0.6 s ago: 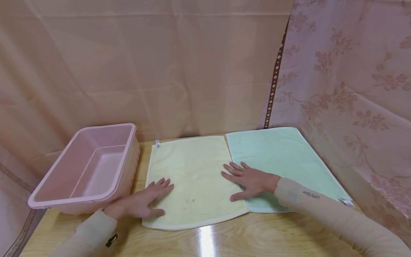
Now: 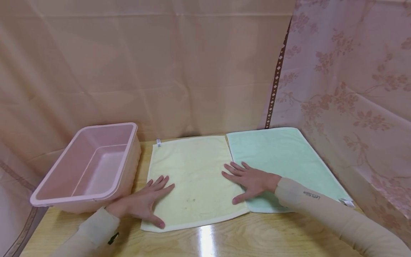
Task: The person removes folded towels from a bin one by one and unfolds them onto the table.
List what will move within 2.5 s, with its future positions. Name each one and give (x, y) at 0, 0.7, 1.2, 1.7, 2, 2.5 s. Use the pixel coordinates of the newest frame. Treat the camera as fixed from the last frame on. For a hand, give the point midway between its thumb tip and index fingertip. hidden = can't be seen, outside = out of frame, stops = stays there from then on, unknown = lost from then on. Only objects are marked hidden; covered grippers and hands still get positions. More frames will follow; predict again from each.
right hand: (228, 187) (224, 160) (224, 151) unknown

